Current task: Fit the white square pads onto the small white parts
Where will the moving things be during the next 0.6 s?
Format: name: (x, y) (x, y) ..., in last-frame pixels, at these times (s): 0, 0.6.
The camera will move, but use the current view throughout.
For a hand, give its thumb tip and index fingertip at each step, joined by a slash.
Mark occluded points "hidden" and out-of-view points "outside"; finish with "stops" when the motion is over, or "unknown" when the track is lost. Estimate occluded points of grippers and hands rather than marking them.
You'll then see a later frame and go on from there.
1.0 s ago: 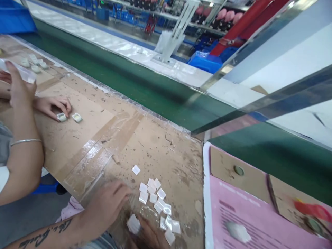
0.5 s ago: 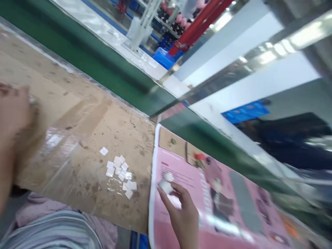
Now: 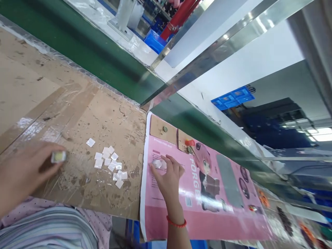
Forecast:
small white plastic part: (162, 165) (155, 162)
small white plastic part: (59, 157) (88, 182)
white square pad: (91, 142) (96, 147)
left hand: (65, 167)/(66, 158) (84, 181)/(94, 172)
right hand: (150, 162)/(156, 157) (95, 147)/(95, 148)

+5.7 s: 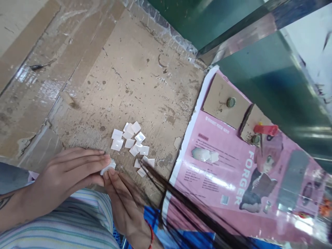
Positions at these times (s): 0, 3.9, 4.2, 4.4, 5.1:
right hand: (115, 193)/(101, 178) (111, 166)/(109, 165) (113, 165)/(109, 165) (115, 165)/(109, 164) (117, 166)/(109, 163)

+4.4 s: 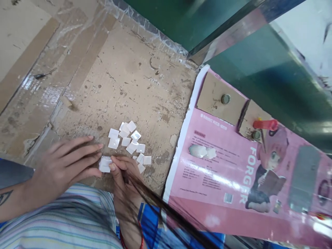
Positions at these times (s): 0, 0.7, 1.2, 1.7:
left hand: (93, 167)/(102, 158) (101, 156)/(101, 161) stops
right hand: (113, 163)/(107, 161) (114, 163)/(107, 161) (116, 168)/(111, 152) (108, 171)/(106, 150)

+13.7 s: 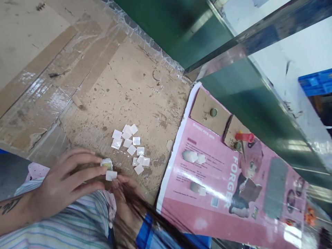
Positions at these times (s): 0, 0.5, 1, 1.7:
white square pad: (111, 176) (109, 171) (106, 168) (106, 168)
left hand: (97, 179)/(106, 171) (94, 173)/(106, 164) (97, 174)/(108, 163) (87, 170)/(106, 159)
right hand: (111, 181)/(108, 182) (110, 170)/(110, 174) (109, 174)/(107, 173) (113, 172)/(108, 169)

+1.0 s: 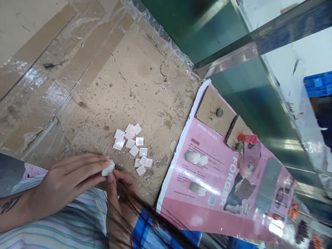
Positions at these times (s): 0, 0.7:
left hand: (97, 176)/(109, 164) (87, 171)/(108, 161)

